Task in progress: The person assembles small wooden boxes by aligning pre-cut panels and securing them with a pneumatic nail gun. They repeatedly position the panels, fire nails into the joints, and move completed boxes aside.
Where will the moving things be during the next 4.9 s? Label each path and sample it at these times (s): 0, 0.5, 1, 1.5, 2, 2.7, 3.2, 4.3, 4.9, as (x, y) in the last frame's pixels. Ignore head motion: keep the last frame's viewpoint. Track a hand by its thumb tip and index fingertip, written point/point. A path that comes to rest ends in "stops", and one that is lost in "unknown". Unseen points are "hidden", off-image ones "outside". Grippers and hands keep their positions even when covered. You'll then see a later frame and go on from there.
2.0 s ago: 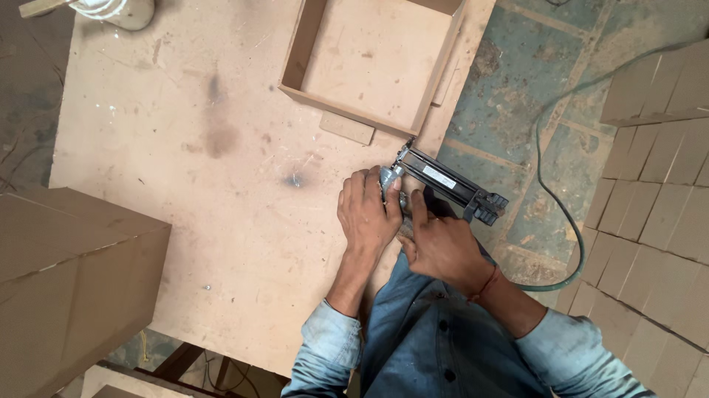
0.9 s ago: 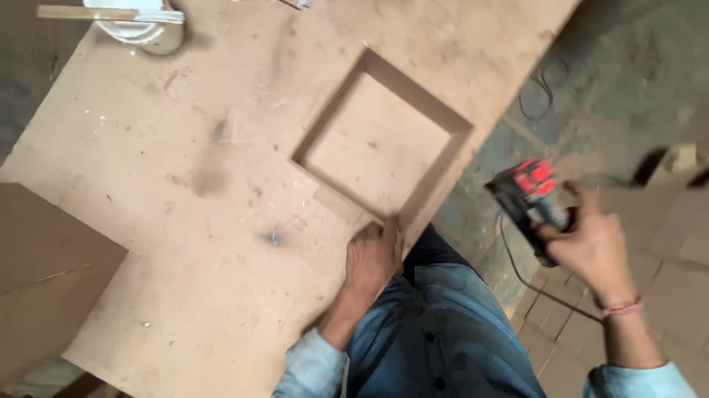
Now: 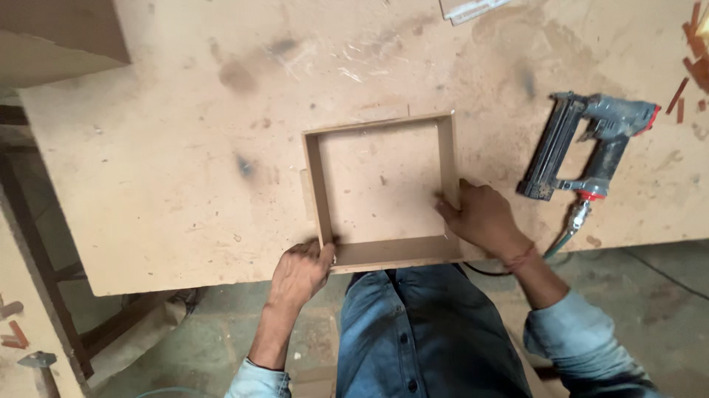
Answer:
assembled square wooden box frame: (384, 190) (465, 282) outside outside outside outside outside outside outside
left hand: (323, 258)/(323, 255) outside/(291, 391) outside outside outside outside outside outside outside
right hand: (440, 203)/(451, 200) (555, 354)/(558, 338) outside/(691, 312) outside outside outside outside outside outside

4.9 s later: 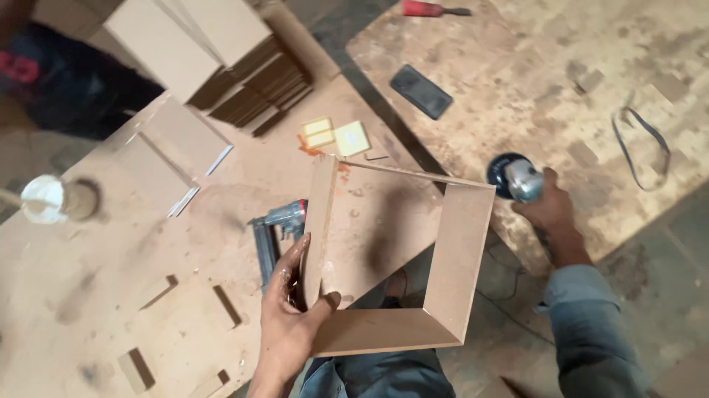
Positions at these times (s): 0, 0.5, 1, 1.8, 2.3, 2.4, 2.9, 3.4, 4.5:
assembled square wooden box frame: (397, 256) (352, 269) (204, 302) outside outside outside outside outside outside
teal angle grinder with black disc: (521, 182) (525, 168) hidden hidden hidden hidden hidden hidden hidden
left hand: (335, 297)/(309, 240) (285, 336)/(254, 284) outside outside outside outside outside outside outside
right hand: (514, 206)/(546, 170) (494, 178)/(535, 146) (272, 240)/(264, 220) unknown

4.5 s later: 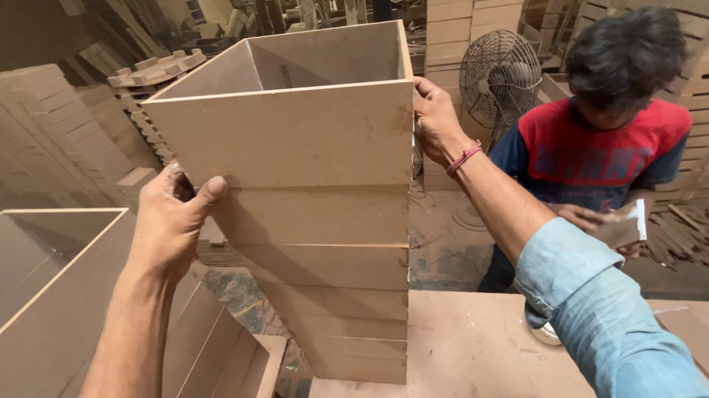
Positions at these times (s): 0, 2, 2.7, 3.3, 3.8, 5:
wooden panel with glued ends: (636, 381) (636, 381) (636, 381) (636, 381) (624, 370) outside
left hand: (224, 181)/(222, 162) outside outside outside outside outside
right hand: (406, 85)/(397, 86) outside outside outside outside/(641, 384) outside

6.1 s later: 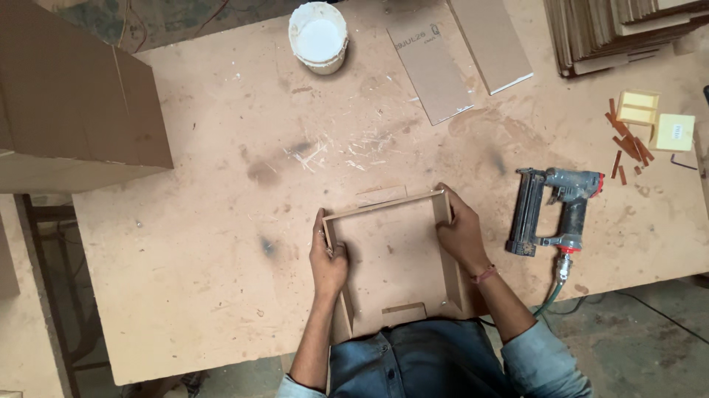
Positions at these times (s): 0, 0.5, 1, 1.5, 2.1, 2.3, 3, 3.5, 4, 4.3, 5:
plain rectangular wooden panel: (338, 276) (340, 278) (343, 277) (322, 281) (322, 281) (322, 281) (306, 249) (316, 249) (326, 258) (331, 278) (371, 295)
plain rectangular wooden panel: (454, 254) (455, 257) (435, 245) (435, 245) (435, 245) (435, 245) (435, 245) (435, 245) (435, 245) (435, 245) (479, 268)
wooden panel with glued ends: (385, 206) (387, 206) (370, 201) (370, 201) (370, 201) (370, 201) (370, 201) (370, 201) (370, 201) (370, 201) (410, 222)
wooden panel with glued ends and printed mark: (430, 71) (430, 71) (430, 71) (453, 115) (466, 355) (401, 325) (390, 305) (392, 298) (396, 298) (396, 304) (414, 328)
left hand: (337, 247)/(320, 209) (332, 252)/(325, 208) (329, 240)/(301, 220) (267, 269)/(253, 269) (252, 231)/(257, 233) (259, 237)/(261, 221) (316, 331)/(336, 296) (329, 309)/(333, 298) (329, 309)/(336, 296) (333, 327)/(341, 298) (449, 319)/(450, 315)
right hand: (445, 222)/(440, 185) (447, 224)/(438, 189) (440, 165)/(457, 130) (461, 116)/(461, 103) (462, 357)/(454, 354) (401, 323)/(400, 316) (392, 307)/(387, 311) (384, 294)/(388, 296) (382, 291)/(394, 287) (380, 298)/(383, 298) (468, 307)/(467, 305)

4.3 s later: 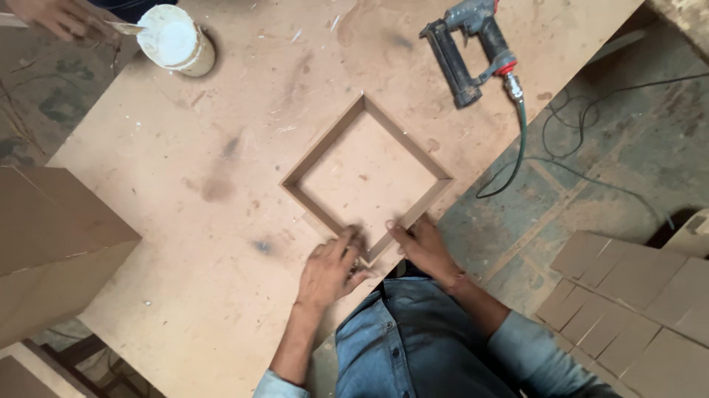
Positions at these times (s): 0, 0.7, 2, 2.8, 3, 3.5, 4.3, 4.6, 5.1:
grey and red pneumatic nail gun: (468, 48) (468, 48) (484, 64) (495, 187) (494, 188) (497, 187) (507, 183) (508, 184) (518, 176)
plain rectangular wooden panel: (323, 217) (362, 214) (350, 210) stops
plain rectangular wooden panel: (405, 138) (453, 134) (439, 129) stops
wooden panel with glued ends: (323, 142) (369, 130) stops
wooden panel with glued ends and printed mark: (409, 219) (427, 231) (426, 230) (424, 230) (422, 231) (417, 232) (425, 228) (419, 231) (421, 233)
left hand: (366, 273)/(357, 242) (468, 206)/(466, 202) (456, 204)/(455, 160) (466, 198)/(456, 162) (466, 198)/(455, 163) (452, 204)/(449, 163) (469, 189)/(452, 157) (461, 187)/(444, 157) (461, 185)/(444, 156)
right hand: (396, 225)/(400, 226) (480, 187)/(479, 186) (514, 71)/(530, 59) (524, 188)/(507, 184) (524, 189)/(506, 184) (529, 190)/(511, 183) (543, 188)/(524, 179) (544, 191)/(525, 180) (556, 175)/(532, 167)

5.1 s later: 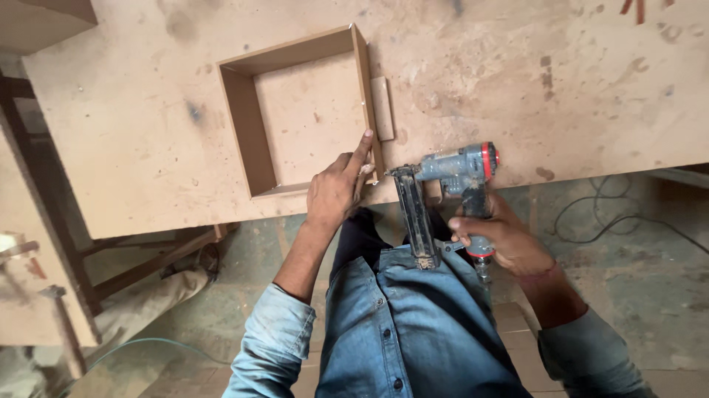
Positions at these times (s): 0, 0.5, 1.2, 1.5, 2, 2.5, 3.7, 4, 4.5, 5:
grey and red pneumatic nail gun: (443, 197) (428, 214) (423, 212) (421, 215) (419, 220) (428, 223) (448, 49) (439, 60) (439, 78) (445, 84)
plain rectangular wooden panel: (366, 94) (366, 94) (366, 94) (366, 94) (366, 94) (366, 94) (378, 89) (382, 51) (380, 38) (384, 28)
wooden panel with glued ends: (287, 50) (287, 50) (287, 50) (287, 50) (287, 50) (287, 50) (300, 40) (306, 43) (309, 41) (316, 36)
left hand: (369, 169)/(368, 129) (393, 216)/(393, 214) (393, 218)/(390, 207) (392, 223)/(386, 206) (385, 230)/(380, 209) (373, 233)/(344, 200) (381, 27)/(365, 38) (379, 45)/(368, 46) (380, 43)/(371, 50) (384, 53)/(361, 41)
right hand: (453, 220)/(447, 197) (427, 262)/(424, 213) (422, 258)/(421, 214) (424, 262)/(423, 219) (423, 269)/(422, 222) (432, 273)/(426, 221) (452, 48)/(446, 51) (445, 62)/(439, 64) (446, 83)/(444, 84) (451, 89)/(454, 89)

